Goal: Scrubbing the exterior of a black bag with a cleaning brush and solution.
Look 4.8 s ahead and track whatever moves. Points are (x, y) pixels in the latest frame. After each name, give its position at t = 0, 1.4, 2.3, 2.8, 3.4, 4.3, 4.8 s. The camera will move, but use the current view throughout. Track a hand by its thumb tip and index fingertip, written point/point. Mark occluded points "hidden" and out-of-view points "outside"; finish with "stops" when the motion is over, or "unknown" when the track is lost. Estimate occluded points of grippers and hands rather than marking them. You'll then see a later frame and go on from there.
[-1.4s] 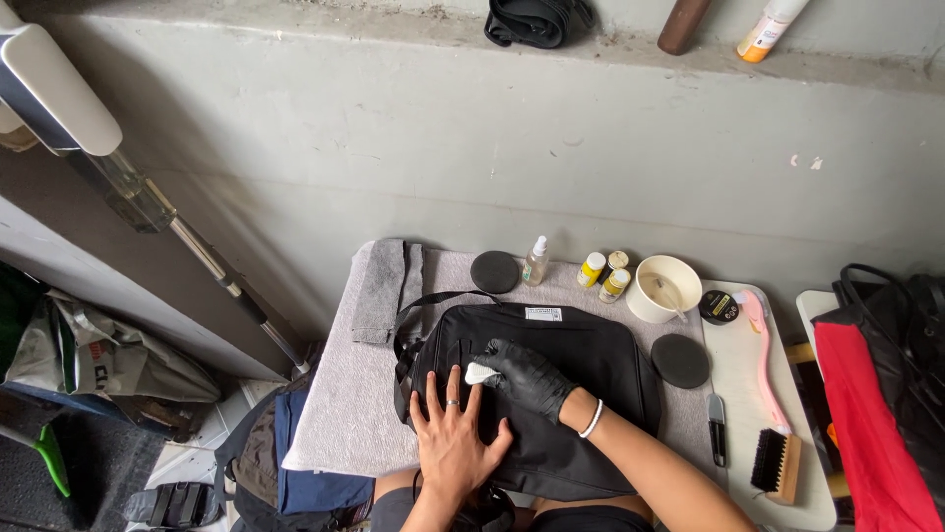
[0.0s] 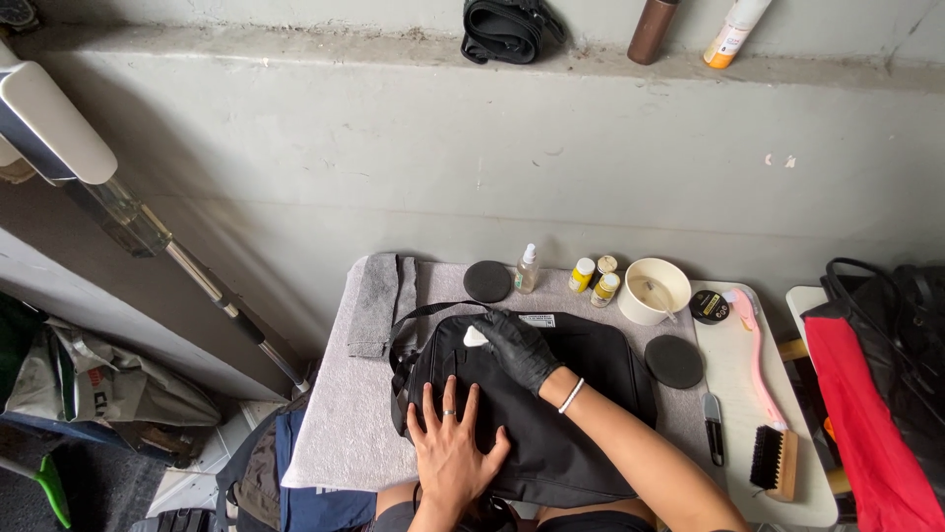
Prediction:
small white cleaning cloth: (475, 337) (476, 346) (478, 336) (479, 351) (480, 352) (473, 349) (480, 370)
right hand: (492, 340)/(472, 321) (493, 346)/(469, 331) (494, 338)/(476, 320) (496, 354)/(475, 334) (500, 353)/(475, 335) (486, 351)/(469, 334) (485, 381)/(475, 355)

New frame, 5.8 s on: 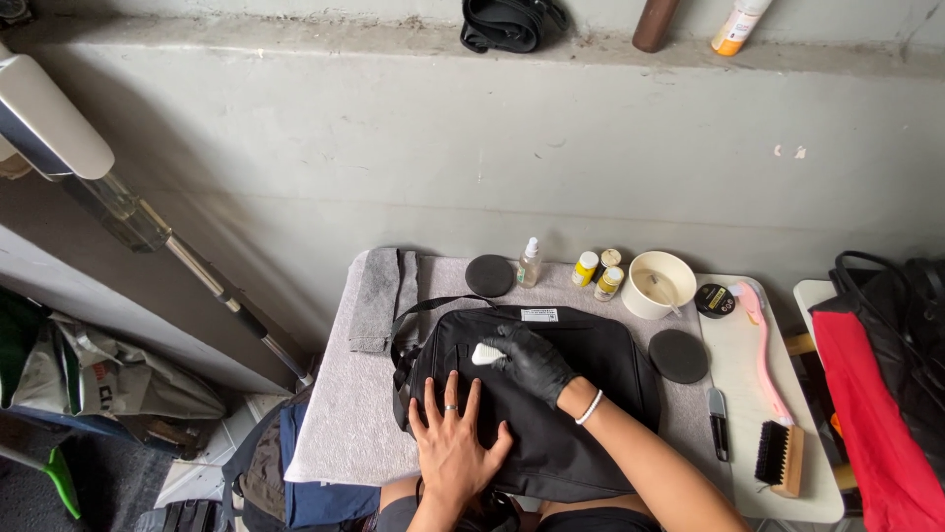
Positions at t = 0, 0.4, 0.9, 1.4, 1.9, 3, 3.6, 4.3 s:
small white cleaning cloth: (487, 355) (486, 347) (500, 331) (498, 335) (494, 335) (490, 345) (474, 339) (475, 339)
right hand: (493, 361)/(482, 338) (507, 348)/(483, 333) (517, 333)/(494, 306) (521, 338)/(497, 320) (514, 341)/(490, 318) (495, 351)/(482, 327) (485, 342)/(469, 323) (491, 340)/(469, 323)

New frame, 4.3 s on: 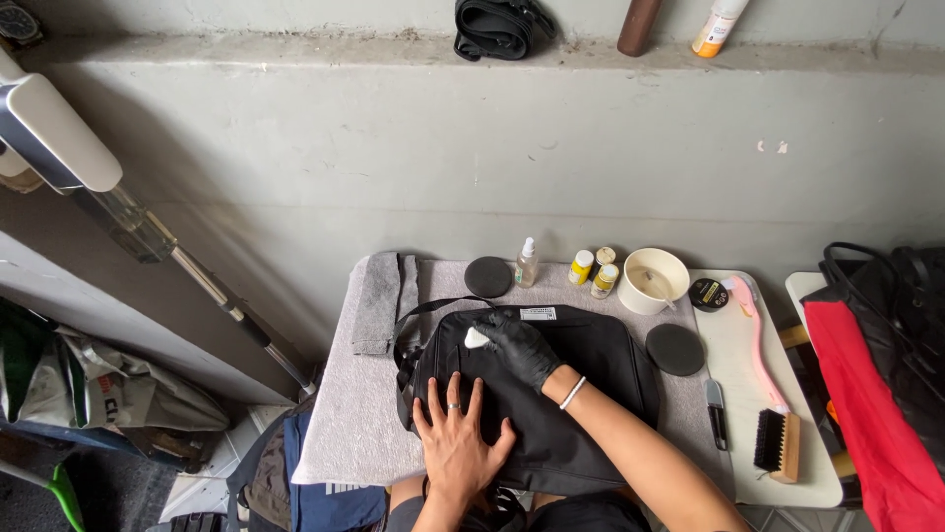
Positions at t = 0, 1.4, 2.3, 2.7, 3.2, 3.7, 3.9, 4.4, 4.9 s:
small white cleaning cloth: (475, 338) (508, 350) (506, 350) (512, 344) (508, 333) (506, 338) (504, 354) (495, 331) (485, 334)
right hand: (491, 339)/(469, 323) (517, 357)/(503, 335) (513, 357)/(501, 336) (527, 350)/(507, 330) (529, 337)/(506, 315) (521, 343)/(503, 322) (515, 360)/(501, 340) (517, 335)/(493, 315) (506, 333)/(481, 321)

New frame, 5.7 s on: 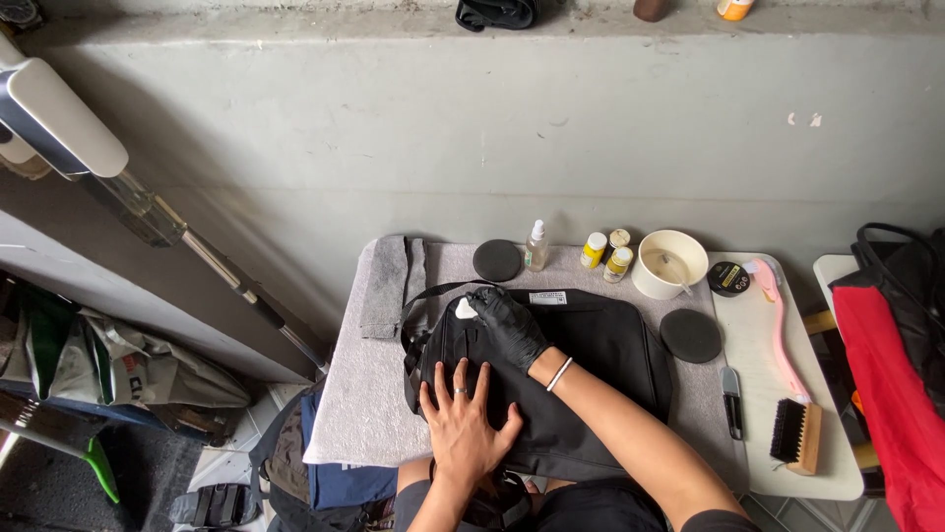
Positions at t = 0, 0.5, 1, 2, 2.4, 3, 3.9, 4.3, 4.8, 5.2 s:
small white cleaning cloth: (467, 309) (456, 328) (462, 333) (487, 333) (490, 320) (491, 337) (495, 325) (497, 323) stops
right hand: (484, 312)/(465, 295) (476, 325)/(448, 308) (474, 330)/(451, 310) (497, 337)/(485, 317) (506, 324)/(489, 306) (501, 341)/(490, 323) (513, 329)/(497, 313) (506, 330)/(498, 310) (510, 335)/(500, 318) (524, 330)/(503, 312)

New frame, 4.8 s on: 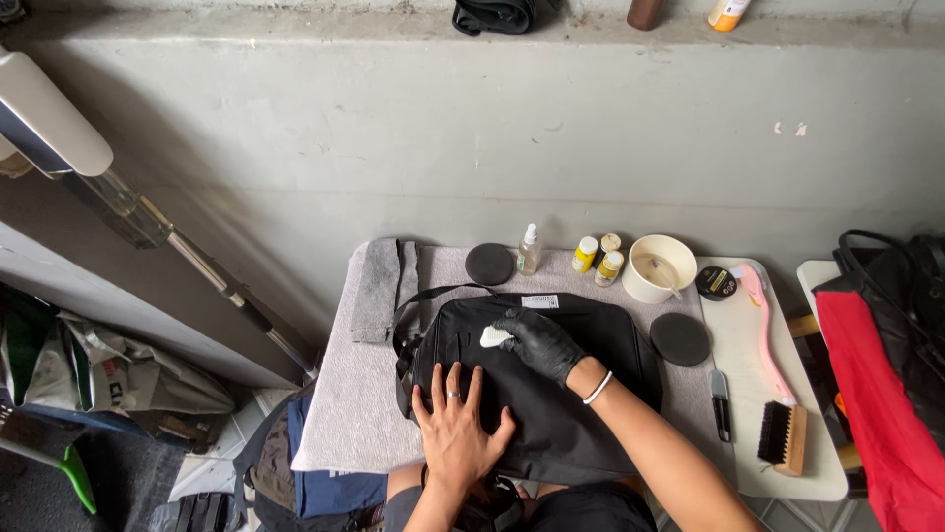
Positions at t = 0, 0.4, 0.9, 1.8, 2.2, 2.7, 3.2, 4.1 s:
small white cleaning cloth: (493, 337) (496, 330) (501, 322) (513, 353) (511, 318) (516, 324) (517, 336) (519, 354)
right hand: (502, 340)/(492, 323) (516, 335)/(495, 317) (514, 328)/(505, 312) (524, 359)/(513, 338) (520, 326)/(513, 306) (524, 331)/(517, 312) (533, 336)/(516, 325) (532, 357)/(518, 341)

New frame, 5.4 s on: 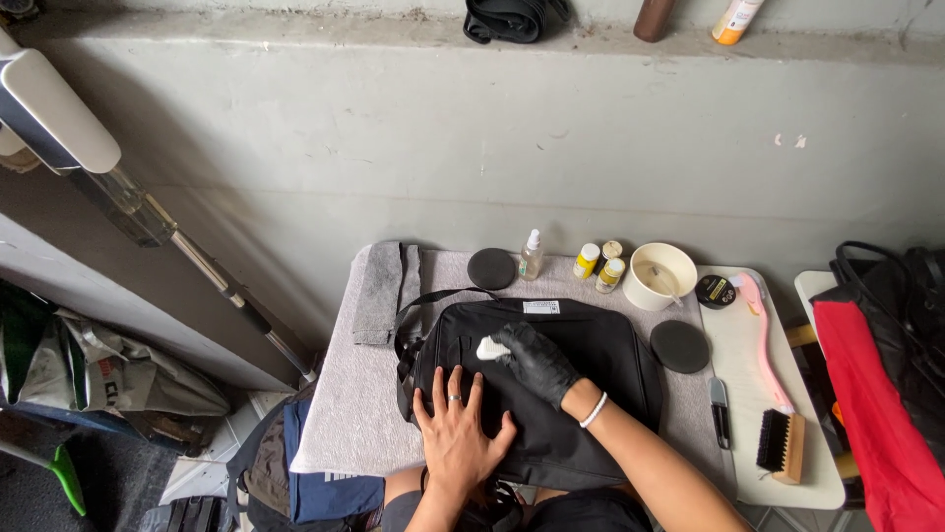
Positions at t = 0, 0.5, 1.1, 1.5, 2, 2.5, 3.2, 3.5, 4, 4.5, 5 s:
small white cleaning cloth: (492, 349) (487, 341) (478, 341) (489, 370) (499, 333) (515, 366) (517, 359) (512, 325) (514, 353) (522, 371) (516, 322)
right hand: (500, 356)/(492, 338) (493, 347)/(486, 327) (488, 347)/(477, 328) (502, 372)/(487, 355) (514, 334)/(499, 320) (523, 376)/(515, 353) (523, 365)/(517, 345) (522, 332)/(515, 312) (522, 359)/(513, 339) (527, 377)/(522, 353) (537, 328)/(519, 309)

